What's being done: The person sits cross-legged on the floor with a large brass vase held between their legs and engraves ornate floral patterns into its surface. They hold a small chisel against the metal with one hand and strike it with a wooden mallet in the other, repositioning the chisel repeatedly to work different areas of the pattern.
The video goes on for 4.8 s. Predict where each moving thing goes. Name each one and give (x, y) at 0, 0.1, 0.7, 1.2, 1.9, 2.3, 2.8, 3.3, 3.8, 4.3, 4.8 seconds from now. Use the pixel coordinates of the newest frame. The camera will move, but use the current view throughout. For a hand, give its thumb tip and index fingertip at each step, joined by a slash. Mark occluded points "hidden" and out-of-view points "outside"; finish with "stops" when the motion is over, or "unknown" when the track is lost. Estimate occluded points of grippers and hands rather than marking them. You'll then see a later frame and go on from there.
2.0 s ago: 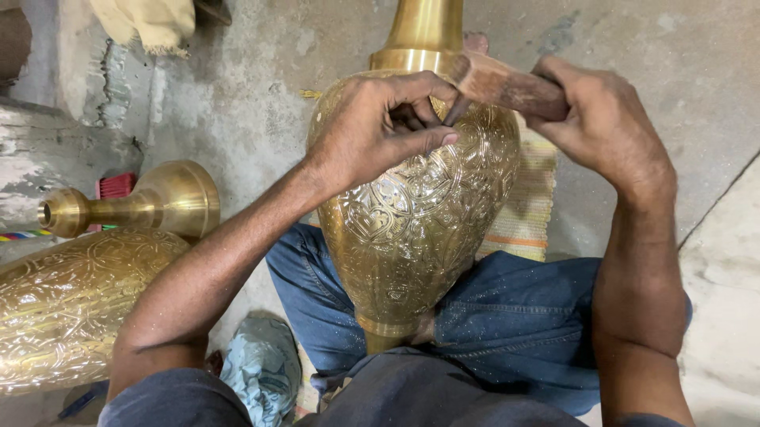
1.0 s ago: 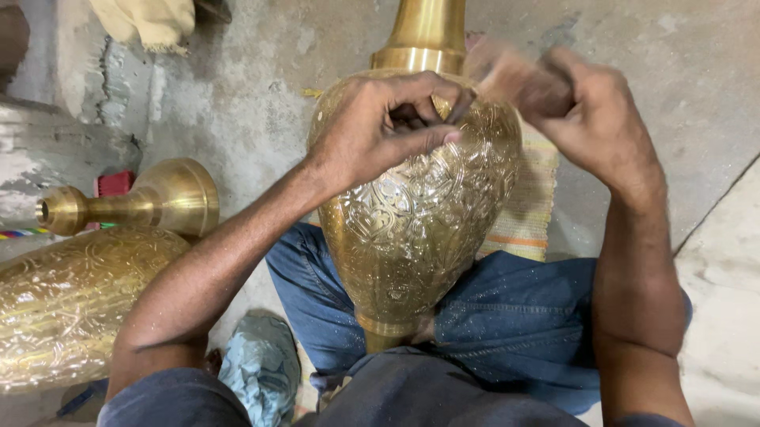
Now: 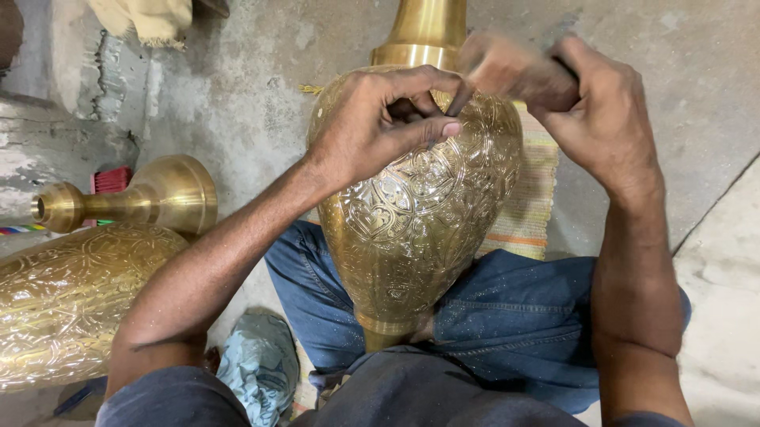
wooden mallet stick: (531, 76) (549, 61) (578, 54) (543, 60) (558, 62) (569, 63) (573, 64) (530, 84) (618, 61) (588, 52) (565, 59)
right hand: (524, 90)/(549, 79) (525, 86)/(549, 75) (529, 74)/(553, 63) (528, 106)/(535, 88) (538, 85)/(546, 83) (521, 94)/(535, 82) (523, 90)/(538, 86) (546, 93)/(553, 81) (554, 67)/(569, 84) (537, 84)/(546, 76) (520, 99)/(535, 88)

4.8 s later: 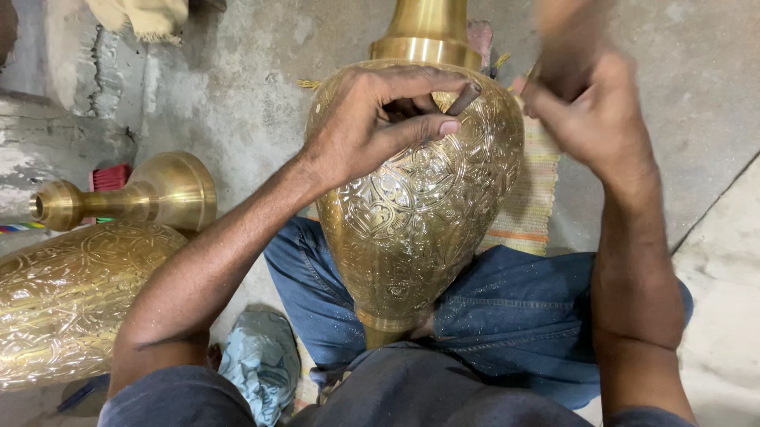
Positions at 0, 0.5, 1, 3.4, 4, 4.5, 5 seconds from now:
small metal chisel: (461, 102) (461, 106) (305, 129) (446, 97) (444, 92) stops
wooden mallet stick: (568, 52) (513, 77) (571, 116) hidden hidden (523, 37) (547, 34)
left hand: (450, 133)/(462, 87) (447, 129)/(458, 89) (311, 125)/(310, 110) (454, 113)/(437, 82) stops
right hand: (521, 93)/(537, 81) (515, 95)/(538, 77) (549, 78)/(531, 87) unknown

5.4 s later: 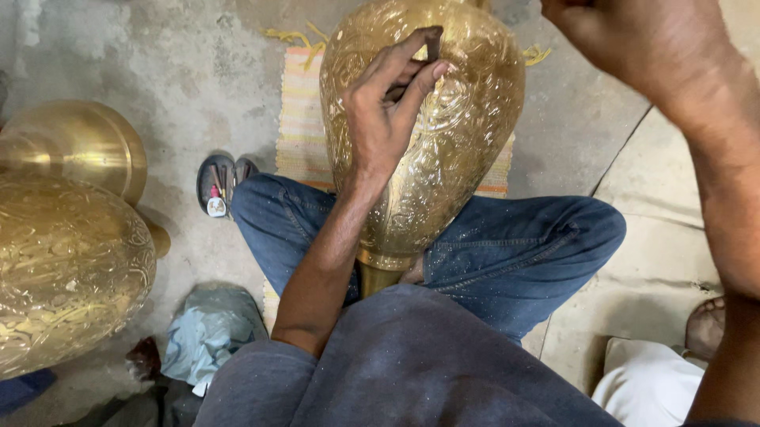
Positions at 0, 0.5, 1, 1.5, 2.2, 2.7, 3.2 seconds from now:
small metal chisel: (433, 51) (438, 50) (441, 52) (441, 56) (443, 56) (442, 53) (412, 76)
wooden mallet stick: (542, 6) (563, 6) (505, 14) (502, 24) (505, 27) (511, 24) hidden
left hand: (436, 72)/(424, 38) (439, 73)/(429, 38) (442, 72)/(431, 36) (445, 74)/(436, 39) (446, 76)/(437, 37) (438, 73)/(426, 35) (424, 87)/(404, 63)
right hand: (561, 13)/(576, 11) (564, 20)/(582, 30) (561, 20)/(591, 24) (562, 32)/(588, 47) (575, 37)/(587, 41) (572, 26)/(596, 39) unknown

